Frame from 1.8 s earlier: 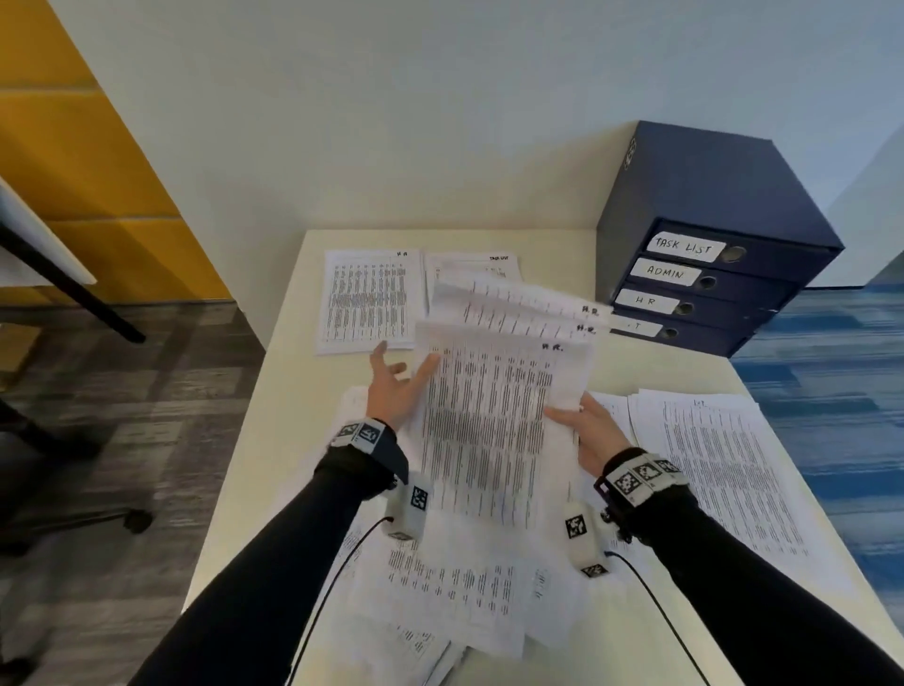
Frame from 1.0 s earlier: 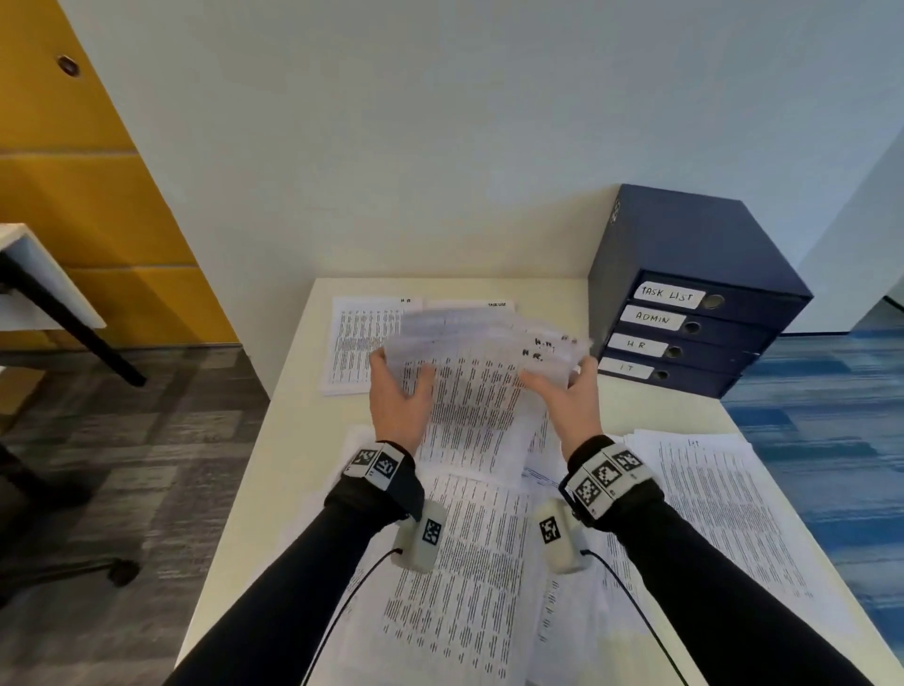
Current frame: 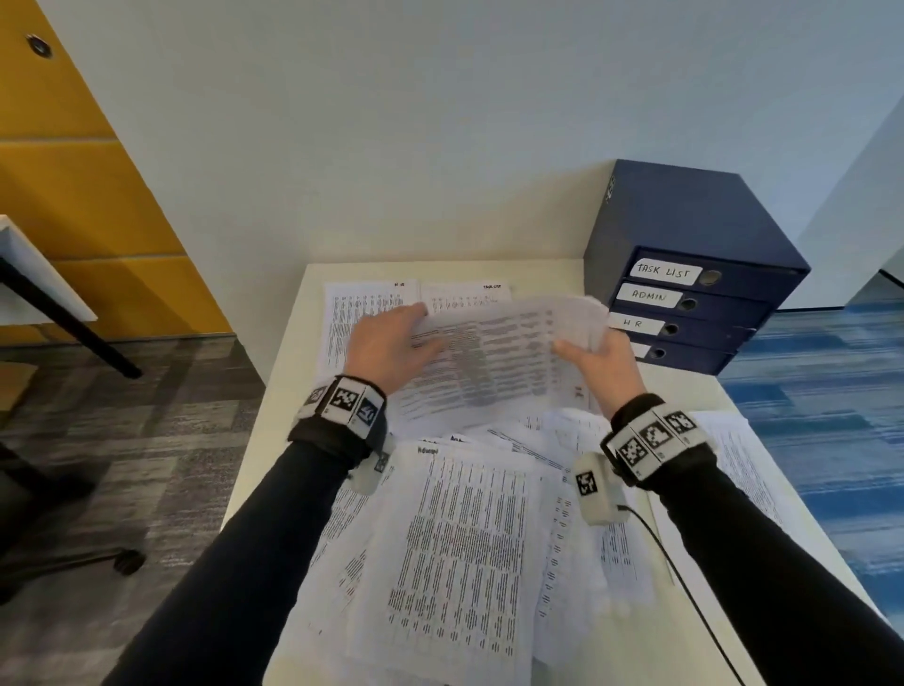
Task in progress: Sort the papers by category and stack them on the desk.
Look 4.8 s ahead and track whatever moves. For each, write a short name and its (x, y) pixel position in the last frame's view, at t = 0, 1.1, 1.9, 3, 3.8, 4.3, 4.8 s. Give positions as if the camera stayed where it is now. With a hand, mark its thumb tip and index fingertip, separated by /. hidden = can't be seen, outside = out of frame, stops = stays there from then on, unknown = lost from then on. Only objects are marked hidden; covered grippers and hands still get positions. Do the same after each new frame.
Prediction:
bunch of printed sheets marked H.R.: (487, 365) (481, 400) (503, 327) (442, 374) (367, 328) stops
bunch of printed sheets marked Admin: (455, 554) (455, 554) (455, 554) (455, 554) (455, 554) (455, 554) (459, 587)
left hand: (450, 331)/(429, 329) (427, 387)/(416, 353) (456, 299)/(452, 279) (406, 401)/(398, 384) (317, 367)/(307, 357) (426, 449)/(421, 440) (429, 501)/(416, 460)
right hand: (554, 341)/(553, 329) (559, 364)/(552, 333) (543, 361)/(582, 348) (494, 374)/(514, 352) (396, 343)/(416, 362) (475, 427)/(477, 433) (486, 539)/(508, 501)

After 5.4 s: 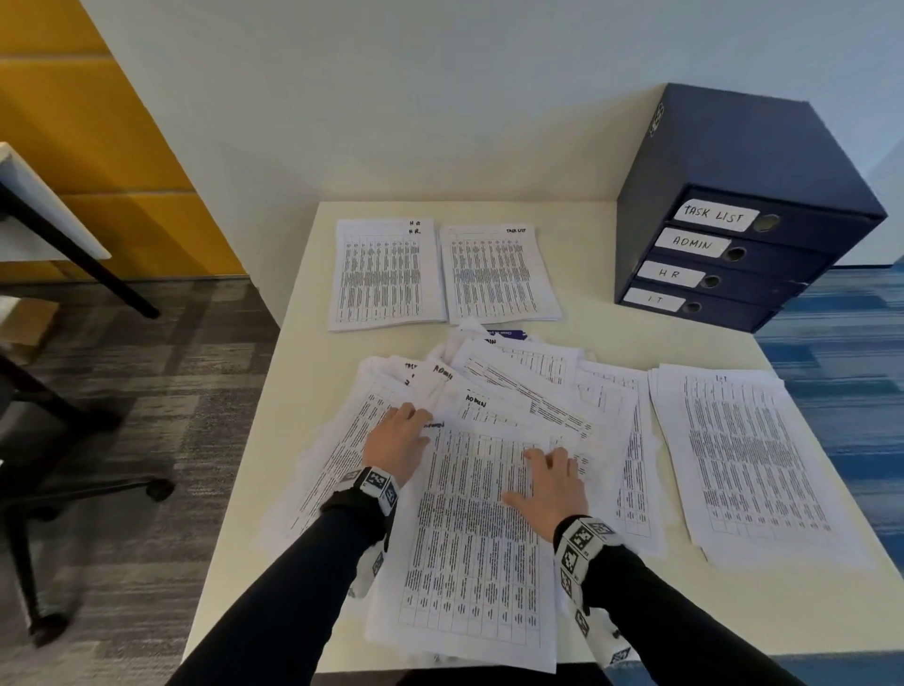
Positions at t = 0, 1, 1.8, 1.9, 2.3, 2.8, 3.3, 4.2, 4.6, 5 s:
bunch of printed sheets marked Admin: (473, 537) (483, 557) (500, 552) (500, 549) (507, 553) (506, 554) (513, 555) (501, 546) (512, 556) (517, 557)
left hand: (430, 431)/(429, 414) (415, 419)/(426, 406) (442, 416)/(442, 423) (441, 403)/(446, 408) (448, 410)/(470, 385) (451, 417)/(455, 397) (452, 426)/(445, 404) (452, 414)/(452, 420) (444, 396)/(449, 396) (448, 423)/(442, 418)
right hand: (502, 488)/(526, 452) (547, 458)/(553, 454) (544, 457)/(557, 448) (559, 459)/(570, 446) (575, 471)/(583, 444) (574, 470)/(581, 447) (574, 471)/(579, 446) (547, 454)/(571, 435) (566, 463)/(571, 455) (571, 460)/(572, 452)

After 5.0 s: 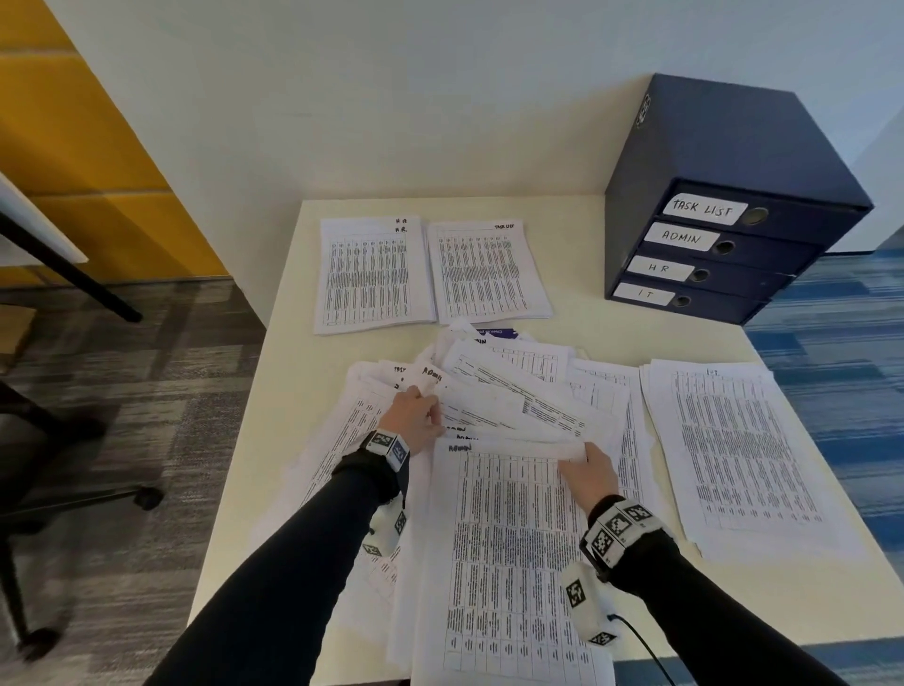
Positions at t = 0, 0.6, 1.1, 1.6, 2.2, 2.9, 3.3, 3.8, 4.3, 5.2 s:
bunch of printed sheets marked Admin: (513, 559) (540, 550) (506, 541) (491, 510) (500, 528) (500, 528) (502, 529) (499, 543) (500, 536) (494, 532)
printed sheet marked Admin: hidden hidden hidden (437, 376) (464, 392) (455, 390) (462, 353) (458, 358) (479, 527) (494, 532)
left hand: (440, 427)/(433, 422) (425, 431)/(417, 440) (434, 411)/(425, 422) (438, 407)/(437, 395) (415, 376)/(417, 374) (417, 401)/(414, 395) (418, 302)/(420, 295) (365, 258)/(363, 278) (433, 426)/(428, 419) (440, 407)/(429, 428)
right hand: (564, 461)/(566, 452) (589, 454)/(583, 441) (549, 438)/(555, 427) (542, 454)/(540, 435) (544, 461)/(542, 439) (542, 461)/(537, 442) (544, 458)/(539, 434) (565, 452)/(568, 431) (547, 433)/(561, 448) (559, 447)/(573, 441)

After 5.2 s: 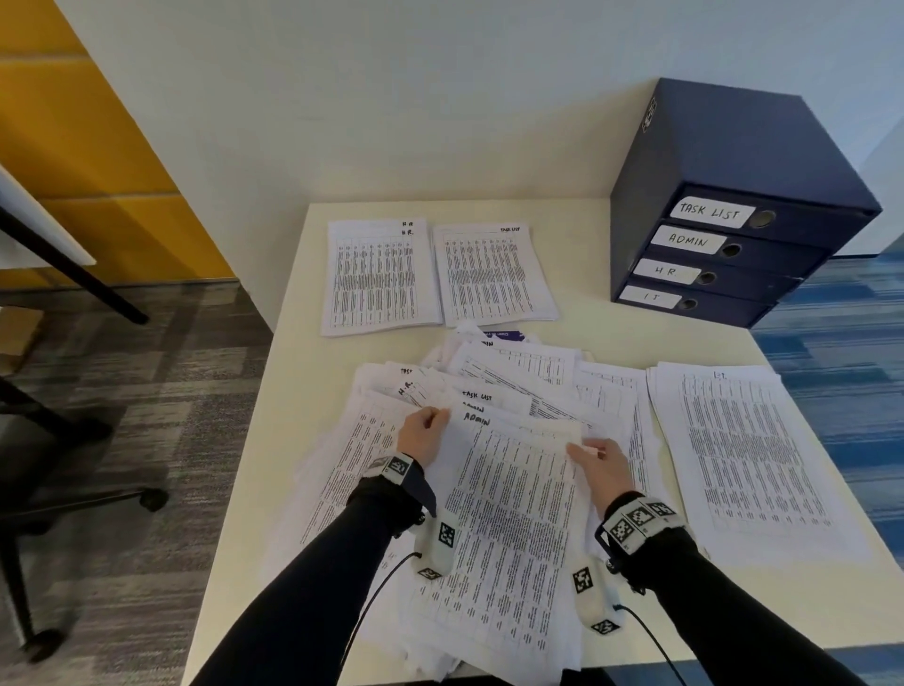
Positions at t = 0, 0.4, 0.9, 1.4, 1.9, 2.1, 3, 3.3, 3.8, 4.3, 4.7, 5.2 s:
bunch of printed sheets marked Admin: (501, 535) (505, 524) (503, 525) (496, 523) (511, 570) (548, 521) (502, 529) (522, 541) (520, 542) (522, 539) (541, 541) (541, 538)
printed sheet marked Admin: (525, 389) (520, 383) (521, 383) (499, 243) (498, 445) (485, 499) (502, 529) (522, 545) (520, 541) (521, 539) (539, 542) (539, 540)
left hand: (446, 409)/(437, 430) (452, 364)/(444, 349) (457, 344)/(456, 346) (406, 184)/(416, 186) (404, 365)/(397, 365) (409, 410)/(393, 400) (411, 404)/(412, 416) (408, 419)/(422, 412) (438, 431)/(431, 435) (460, 429)/(455, 394) (483, 361)/(495, 328) (514, 358)/(510, 361)
right hand: (566, 449)/(580, 444) (570, 461)/(593, 424) (567, 459)/(588, 426) (568, 465)/(570, 453) (577, 450)/(597, 427) (585, 445)/(587, 430) (566, 452)/(575, 460) (576, 458)/(576, 465) (577, 465)/(577, 467) (566, 471)/(602, 444) (585, 481)/(598, 451) (586, 478)/(595, 453)

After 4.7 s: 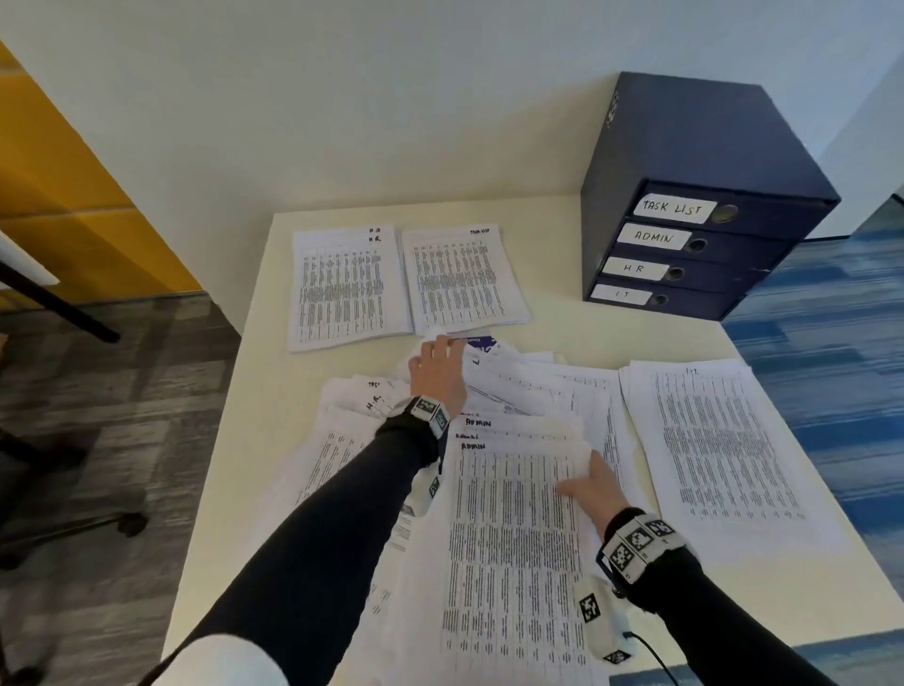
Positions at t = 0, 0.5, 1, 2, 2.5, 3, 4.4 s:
bunch of printed sheets marked Admin: (516, 554) (515, 552) (512, 556) (514, 583) (505, 544) (500, 549) (494, 559)
printed sheet marked Admin: (516, 385) (532, 388) (531, 387) (475, 404) (487, 545) (496, 549) (494, 559)
left hand: (450, 372)/(461, 338) (481, 368)/(479, 371) (494, 370)/(481, 376) (386, 322)/(368, 307) (430, 444)/(414, 425) (451, 443)/(430, 434) (419, 447)/(400, 438)
right hand: (557, 490)/(570, 458) (559, 487)/(568, 460) (551, 487)/(560, 463) (559, 482)/(556, 469) (564, 472)/(581, 445) (535, 457)/(556, 457) (542, 479)/(566, 449)

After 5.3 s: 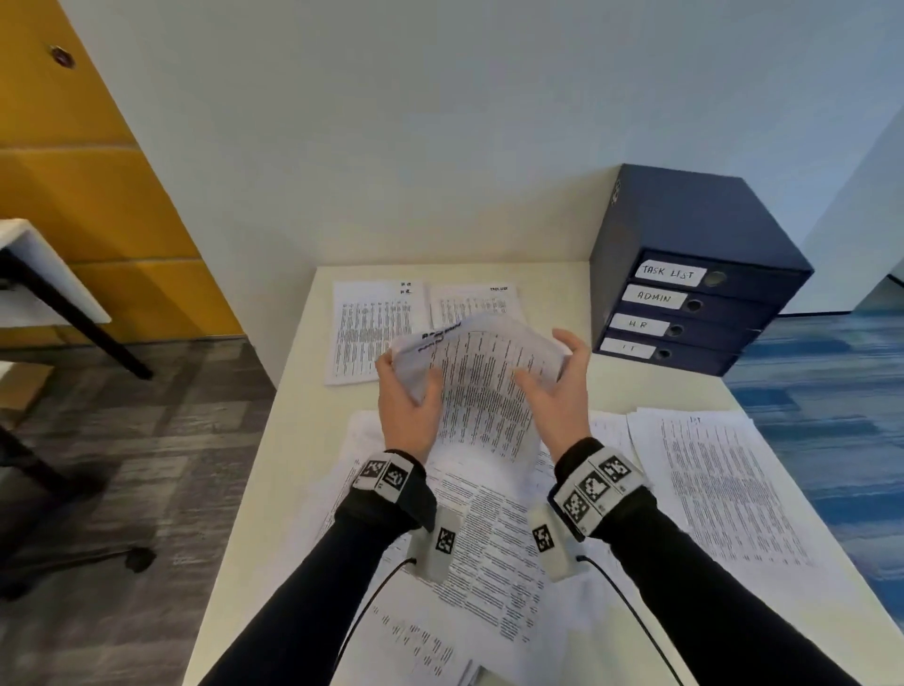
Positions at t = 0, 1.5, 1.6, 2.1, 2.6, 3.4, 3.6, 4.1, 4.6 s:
bunch of printed sheets marked Admin: (477, 393) (522, 333) (546, 323) (538, 321) (547, 330) stops
stack of printed sheets marked Task List: (476, 307) (476, 307) (473, 255) (464, 291) (456, 304) (447, 332) stops
text sheet marked H.R.: (487, 559) (487, 559) (487, 559) (487, 559) (487, 559) (487, 559) (487, 559) (470, 566) (493, 561)
left hand: (436, 366)/(394, 347) (460, 352)/(461, 353) (462, 343)/(458, 334) (451, 367)/(441, 343) (445, 357)/(424, 348) (425, 457)/(426, 451) (380, 479)/(389, 472) (412, 493)/(402, 474) (455, 475)/(440, 476)
right hand: (521, 370)/(552, 331) (564, 382)/(564, 371) (584, 372)/(583, 361) (578, 360)/(576, 350) (587, 366)/(597, 361) (488, 522)/(501, 489) (488, 524)/(501, 488) (490, 524)/(505, 489) (512, 472)/(524, 463)

